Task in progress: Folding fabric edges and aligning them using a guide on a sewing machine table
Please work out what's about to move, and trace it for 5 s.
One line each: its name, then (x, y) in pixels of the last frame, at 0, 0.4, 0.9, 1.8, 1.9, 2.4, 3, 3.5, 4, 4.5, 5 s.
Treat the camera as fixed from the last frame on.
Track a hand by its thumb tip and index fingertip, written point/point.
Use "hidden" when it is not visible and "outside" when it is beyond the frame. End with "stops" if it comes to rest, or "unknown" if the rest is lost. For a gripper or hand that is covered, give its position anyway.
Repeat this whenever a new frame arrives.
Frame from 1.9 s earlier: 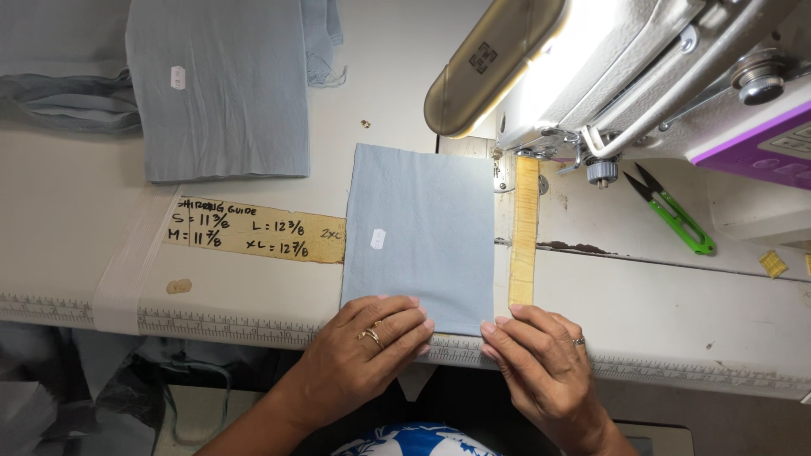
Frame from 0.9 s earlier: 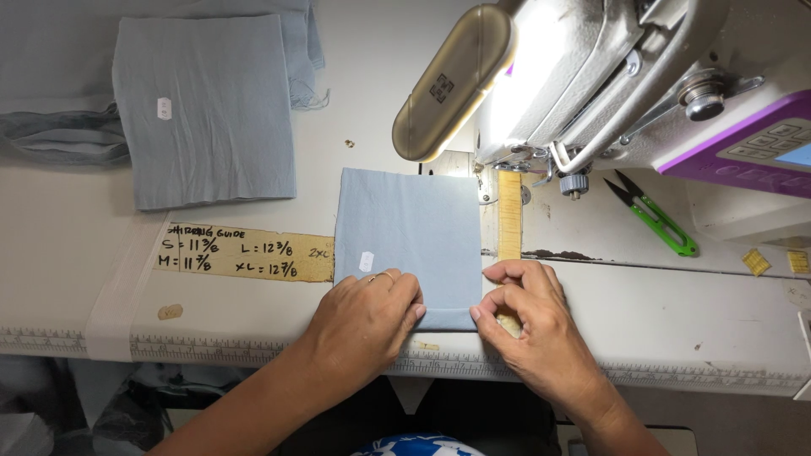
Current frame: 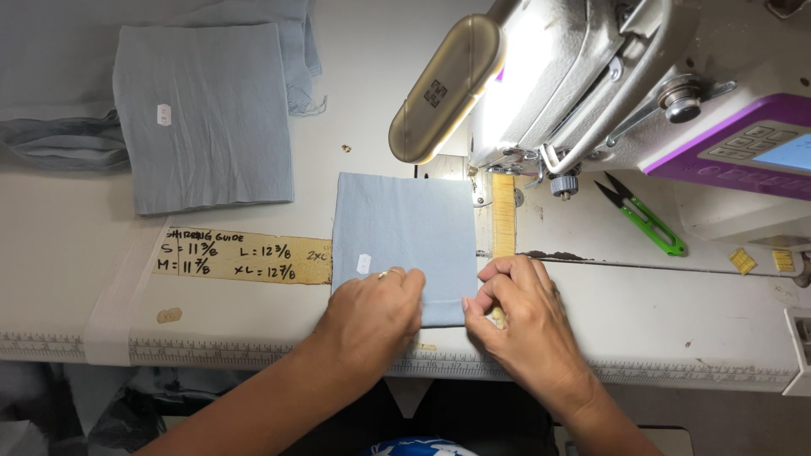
light blue fabric piece: (405, 250) (401, 251) (402, 322) (408, 327) (407, 316) (412, 248) (415, 245) (414, 242) (418, 234) (426, 227) (423, 228)
left hand: (410, 301)/(404, 303) (423, 312)/(422, 299) (487, 341)/(466, 299) (490, 340)/(474, 291) (489, 323)/(473, 275) (487, 244)/(471, 200) (487, 241)/(474, 198) (488, 235)/(473, 194) (485, 227)/(475, 194) (506, 272)/(515, 268) (503, 262)/(495, 262)
right hand: (468, 306)/(483, 307) (473, 298)/(481, 295) (471, 263)/(481, 272) (523, 319)/(486, 280) (526, 302)/(486, 264) (533, 231)/(486, 192) (528, 227)/(487, 190) (529, 228)/(486, 187) (485, 307)/(493, 256) (512, 290)/(512, 279) (502, 288)/(521, 262)

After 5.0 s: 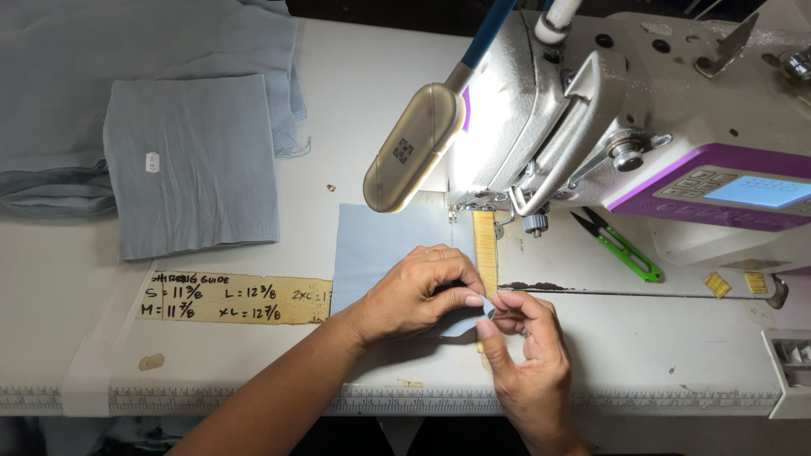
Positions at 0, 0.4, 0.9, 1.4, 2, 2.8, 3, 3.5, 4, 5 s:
light blue fabric piece: (405, 266) (404, 265) (397, 275) (396, 278) (398, 277) (400, 274) (403, 259) (403, 217) (397, 172) (385, 390)
left hand: (483, 298)/(476, 298) (479, 303)/(475, 287) (431, 352)/(452, 331) (429, 353)/(454, 333) (434, 363)/(459, 339) (437, 361)/(460, 338) (444, 349)/(464, 322) (456, 296)/(457, 265) (443, 263)/(444, 224) outside
right hand: (485, 323)/(502, 296) (489, 314)/(491, 304) (466, 337)/(466, 329) (464, 340)/(462, 331) (490, 315)/(470, 294) (507, 352)/(470, 330) (512, 334)/(472, 316) (523, 278)/(470, 261) (500, 234)/(466, 220) (467, 438)/(448, 405)

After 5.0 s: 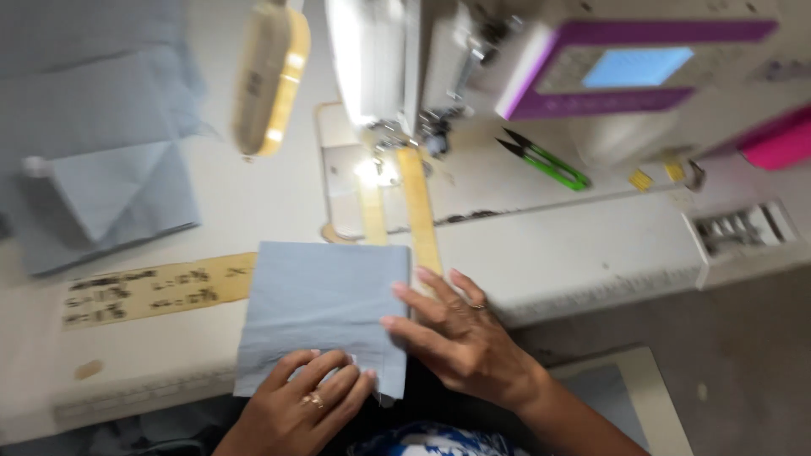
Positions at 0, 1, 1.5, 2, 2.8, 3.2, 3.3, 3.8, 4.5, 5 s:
light blue fabric piece: (326, 317) hidden hidden hidden hidden (529, 369) stops
light blue fabric piece: (101, 158) (101, 158) (85, 164) (138, 175) (315, 260) stops
left hand: (358, 394)/(373, 375) (394, 372)/(400, 342) (99, 218)/(59, 213) (188, 227)/(203, 210) (320, 347)/(315, 346) (324, 335)/(310, 342) (325, 335)/(309, 342) (324, 331)/(309, 338) (316, 337)/(332, 328) (326, 340)/(333, 332)

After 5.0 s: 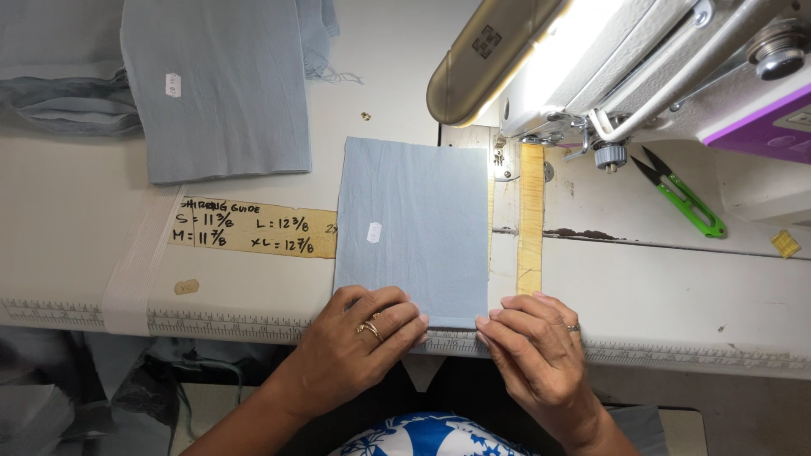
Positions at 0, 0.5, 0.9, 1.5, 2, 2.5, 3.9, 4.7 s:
light blue fabric piece: (414, 236) (413, 230) (412, 225) (408, 222) (409, 218) (426, 288) (438, 224) (441, 218)
left hand: (414, 328)/(423, 320) (425, 301)/(414, 307) (428, 285)/(414, 284) (427, 278)/(412, 275) (423, 273)/(424, 261) (482, 287)/(491, 266) (502, 215)/(498, 177) (506, 208)/(504, 171)
right hand: (482, 333)/(482, 322) (486, 313)/(487, 307) (484, 291)/(491, 291) (482, 279)/(492, 286) (481, 278)/(490, 274) (512, 220)/(514, 228) (544, 212)/(518, 167) (541, 208)/(520, 163)

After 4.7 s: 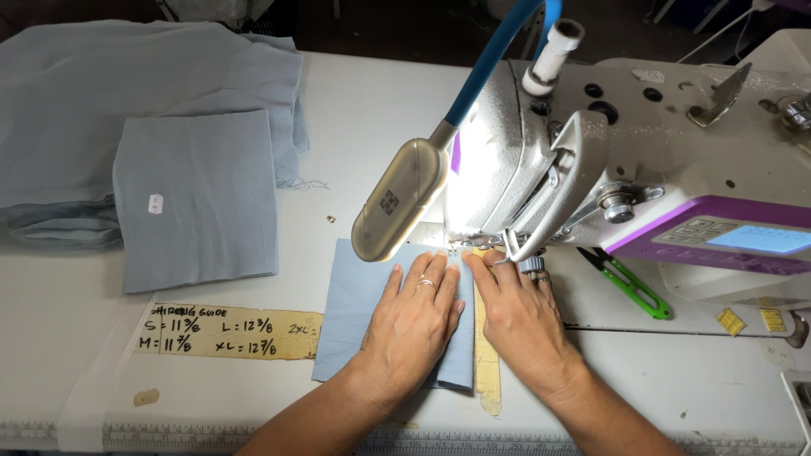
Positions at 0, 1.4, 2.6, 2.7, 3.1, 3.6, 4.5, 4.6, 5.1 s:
left hand: (458, 301)/(453, 266) (469, 359)/(475, 350) (430, 368)/(450, 341) (416, 382)/(441, 364) (418, 392)/(442, 382) (423, 401)/(454, 377) (417, 406)/(446, 385) stops
right hand: (494, 296)/(470, 256) (484, 372)/(482, 359) (469, 386)/(467, 375) (465, 387)/(464, 377) (458, 391)/(456, 377) (465, 388)/(459, 376) (503, 326)/(459, 308) (494, 362)/(460, 344) (492, 400)/(463, 380)

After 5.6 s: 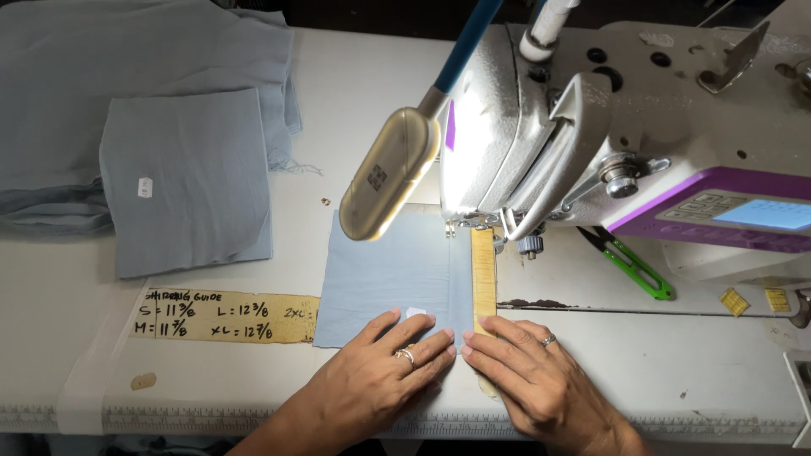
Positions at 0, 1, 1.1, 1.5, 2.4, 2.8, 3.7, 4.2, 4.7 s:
light blue fabric piece: (397, 277) (401, 203) (406, 194) (400, 181) (362, 338) outside hidden hidden hidden
left hand: (429, 374)/(452, 350) (446, 299)/(453, 261) (444, 296)/(452, 258) (435, 276)/(438, 226) outside/(402, 394) outside (320, 372)/(311, 339) (213, 254)/(214, 242) (196, 236)/(193, 233)
right hand: (495, 369)/(468, 350) (500, 269)/(469, 258) (501, 265)/(469, 256) (502, 267)/(476, 252) (454, 455)/(458, 401) outside unknown

